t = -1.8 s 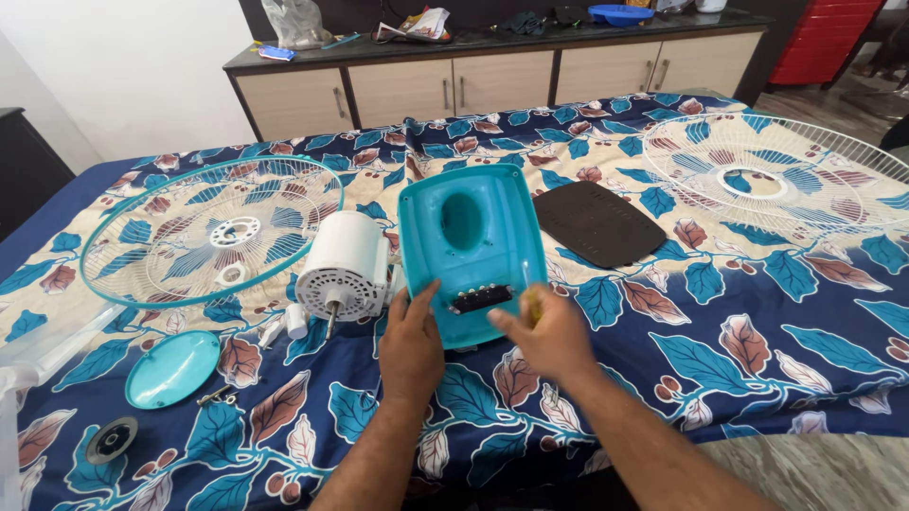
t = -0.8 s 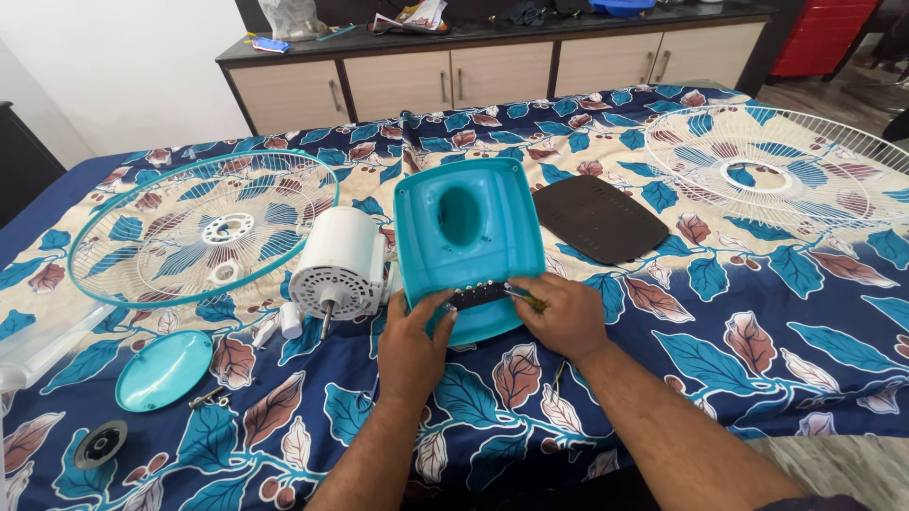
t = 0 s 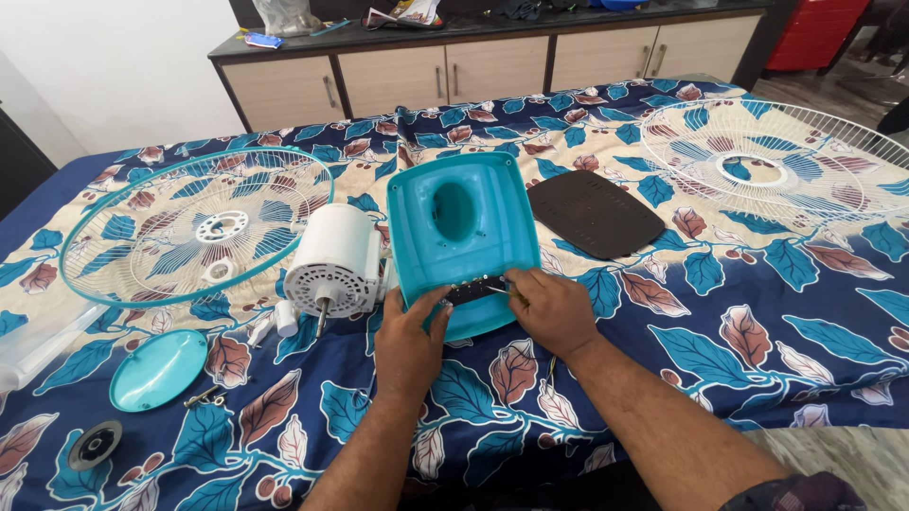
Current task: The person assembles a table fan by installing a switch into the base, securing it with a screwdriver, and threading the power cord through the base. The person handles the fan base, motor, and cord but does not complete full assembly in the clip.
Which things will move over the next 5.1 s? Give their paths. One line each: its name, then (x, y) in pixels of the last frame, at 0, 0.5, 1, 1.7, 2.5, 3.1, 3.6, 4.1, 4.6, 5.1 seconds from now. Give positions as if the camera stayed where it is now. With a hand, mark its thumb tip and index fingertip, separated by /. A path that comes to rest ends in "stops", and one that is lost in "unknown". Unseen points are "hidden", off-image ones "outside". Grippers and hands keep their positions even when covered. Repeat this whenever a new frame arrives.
yellow-handled screwdriver: (514, 295) (522, 300) (557, 282) (503, 296) (466, 323) (466, 320) (468, 320) (468, 320) (479, 309) (534, 295)
left hand: (451, 310)/(444, 289) (451, 310)/(444, 286) (445, 315)/(428, 277) (447, 312)/(441, 288) (447, 312)/(442, 288) (449, 311)/(443, 290) (448, 313)/(444, 291) (450, 314)/(444, 290) (447, 312)/(442, 286) (446, 313)/(438, 284)
right hand: (510, 289)/(508, 276) (509, 292)/(510, 272) (544, 276)/(549, 256) (494, 311)/(506, 283) (478, 338)/(462, 325) (482, 338)/(463, 324) (469, 326)/(465, 315) (467, 326)/(468, 316) (483, 325)/(477, 312) (509, 286)/(508, 273)

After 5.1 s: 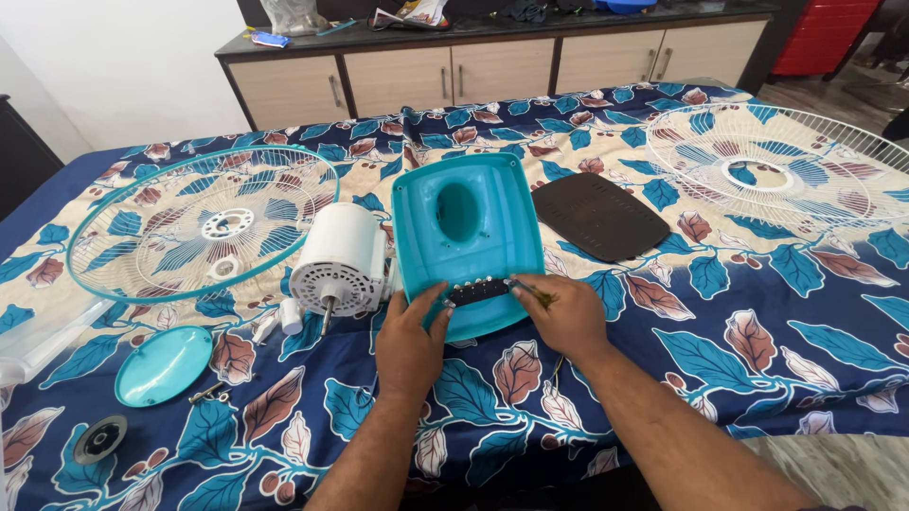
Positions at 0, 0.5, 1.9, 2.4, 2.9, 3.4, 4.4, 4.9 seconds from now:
teal plastic fan base: (466, 246) (462, 246) (474, 243) (479, 246) (438, 242) (434, 182) (545, 222) (570, 218)
yellow-handled screwdriver: (540, 297) (542, 288) (629, 292) (647, 301) stops
white sleeved motor cord: (558, 366) (558, 366) (558, 366) (557, 319) (550, 287) (515, 309) (526, 330) (506, 323)
left hand: (451, 313)/(444, 284) (449, 313)/(441, 280) (398, 292)/(386, 277) (430, 304)/(402, 278) (388, 301)/(395, 293) (399, 266)/(412, 252) (511, 342)/(515, 312) (475, 320)/(478, 311)
right hand: (514, 288)/(513, 274) (513, 288)/(536, 299) (628, 298)/(640, 279) (556, 331)/(565, 321) (570, 299)/(572, 298) (549, 334)/(550, 330) (611, 272)/(629, 259) (531, 324)/(507, 323)

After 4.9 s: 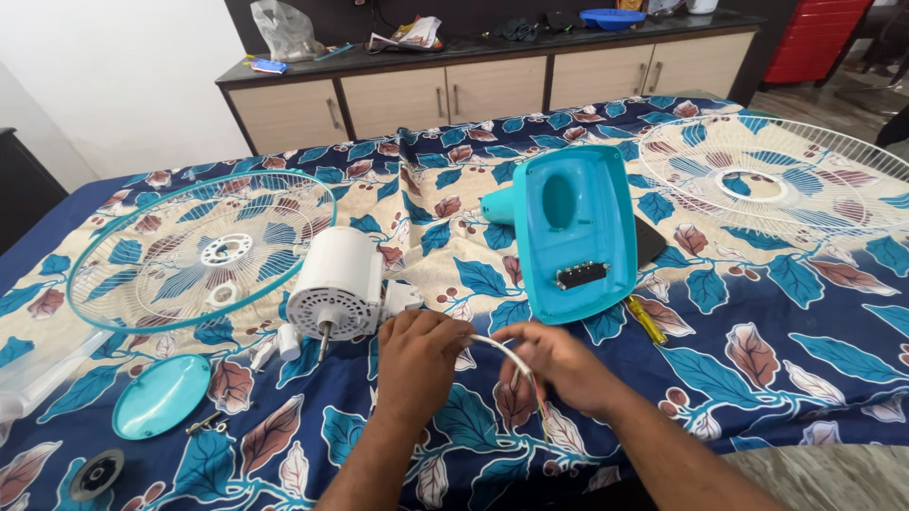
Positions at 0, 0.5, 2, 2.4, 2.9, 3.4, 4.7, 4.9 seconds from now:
white sleeved motor cord: (500, 346) (492, 353) (469, 334) (463, 335) (465, 338) (476, 329) (488, 350) (492, 331)
left hand: (469, 343)/(472, 333) (344, 314)/(291, 299) (456, 366)/(473, 374) (428, 377)/(443, 401) (429, 381)/(433, 401) (451, 372)/(462, 395) (470, 389)/(471, 394) (386, 330)/(401, 337)
right hand: (526, 346)/(502, 344) (507, 364)/(493, 335) (470, 315)/(471, 301) (475, 316)/(479, 304) (473, 312)/(484, 294) (456, 336)/(465, 326) (487, 327)/(479, 322) (494, 345)/(481, 339)

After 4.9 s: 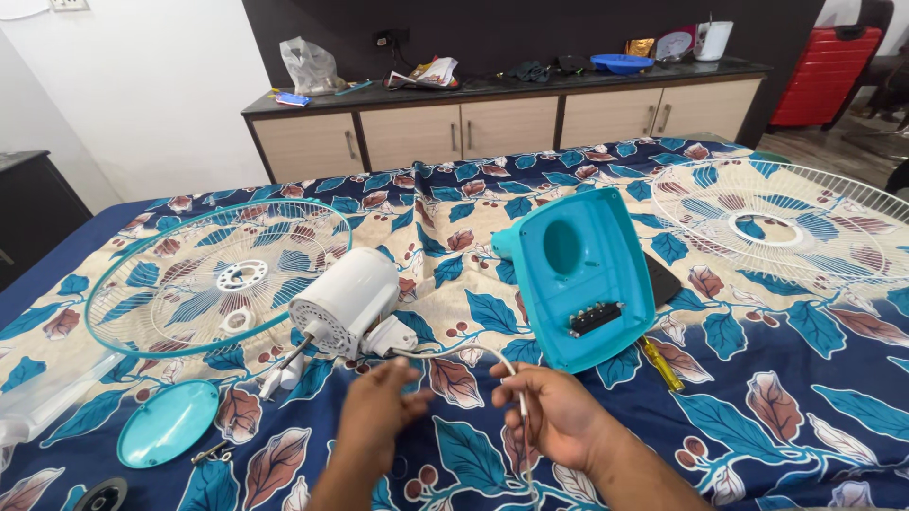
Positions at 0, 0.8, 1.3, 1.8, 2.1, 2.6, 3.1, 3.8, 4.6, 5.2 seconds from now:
white sleeved motor cord: (507, 366) (448, 414) (464, 413) (471, 417) (480, 432) (517, 370) (516, 365) (544, 351) (537, 351) (531, 341)
left hand: (402, 363)/(416, 369) (407, 356)/(411, 354) (405, 361)/(416, 361) (399, 353)/(409, 351) (397, 353)/(408, 352) (403, 356)/(411, 355) (420, 374)/(435, 348) (439, 367)/(439, 361) (437, 366)/(439, 361) (428, 362)/(431, 355)
right hand: (510, 382)/(497, 375) (478, 362)/(472, 363) (456, 410)/(459, 416) (472, 425)/(485, 441) (499, 462)/(512, 474) (535, 367)/(522, 364) (545, 388)/(521, 361) (586, 343)/(573, 340) (592, 339)/(579, 336) (600, 339)/(602, 338)

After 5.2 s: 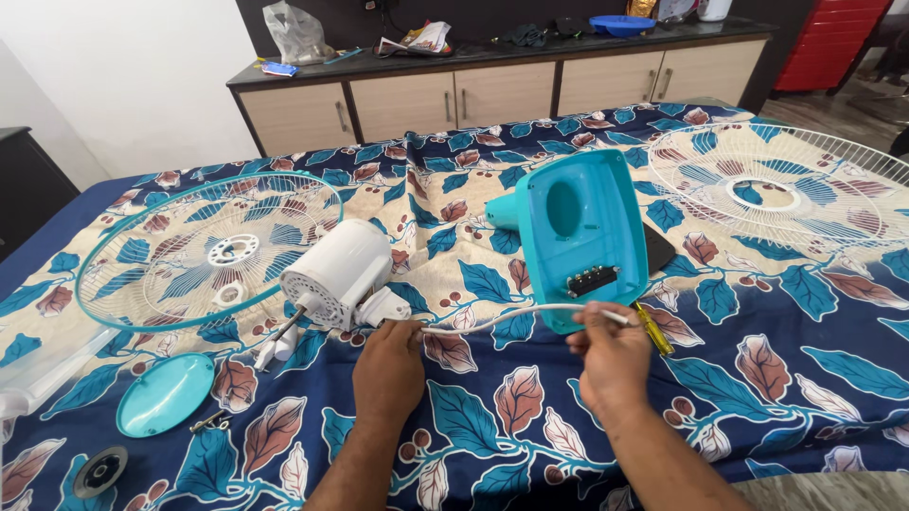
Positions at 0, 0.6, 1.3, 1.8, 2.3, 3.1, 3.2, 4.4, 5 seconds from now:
teal plastic fan base: (574, 240) (574, 240) (574, 240) (574, 240) (574, 240) (574, 240) (574, 240) (579, 199) (617, 229)
white sleeved motor cord: (523, 309) (509, 294) (499, 303) (485, 300) (484, 354) (479, 346) (478, 346) (429, 301) (442, 276)
left hand: (419, 333)/(422, 326) (425, 332)/(422, 324) (409, 323)/(405, 325) (429, 329)/(399, 307) (469, 356)/(474, 347) (464, 348)/(462, 343) (464, 346)/(462, 341) (389, 321)/(382, 303) (413, 312)/(414, 289)
right hand: (593, 306)/(594, 305) (604, 303)/(601, 310) (612, 302)/(601, 305) (573, 311)/(565, 319) (519, 355)/(511, 346) (523, 341)/(519, 331) (509, 362)/(514, 340) (596, 249)/(600, 223) (679, 262)/(674, 231)

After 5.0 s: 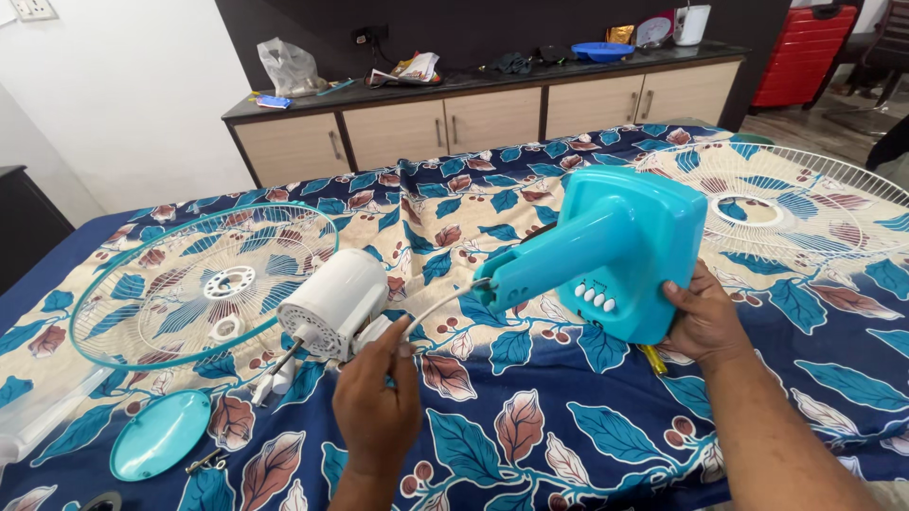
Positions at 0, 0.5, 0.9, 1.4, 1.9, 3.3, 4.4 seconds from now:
teal plastic fan base: (604, 253) (583, 266) (545, 257) (555, 260) (571, 240) (573, 229) (563, 243)
white sleeved motor cord: (433, 308) (484, 399) (467, 371) (496, 382) (491, 373) (493, 368) (425, 372)
left hand: (406, 345)/(406, 322) (516, 395)/(466, 327) (477, 373)/(444, 342) (502, 382)/(472, 341) (483, 389)/(480, 366) (499, 380)/(490, 380) (464, 370)/(455, 392)
right hand: (665, 284)/(659, 253) (652, 291)/(647, 260) (600, 278)/(613, 244) (527, 317)/(496, 333) (595, 291)/(537, 299) (524, 253)/(514, 279) (496, 357)/(476, 320)

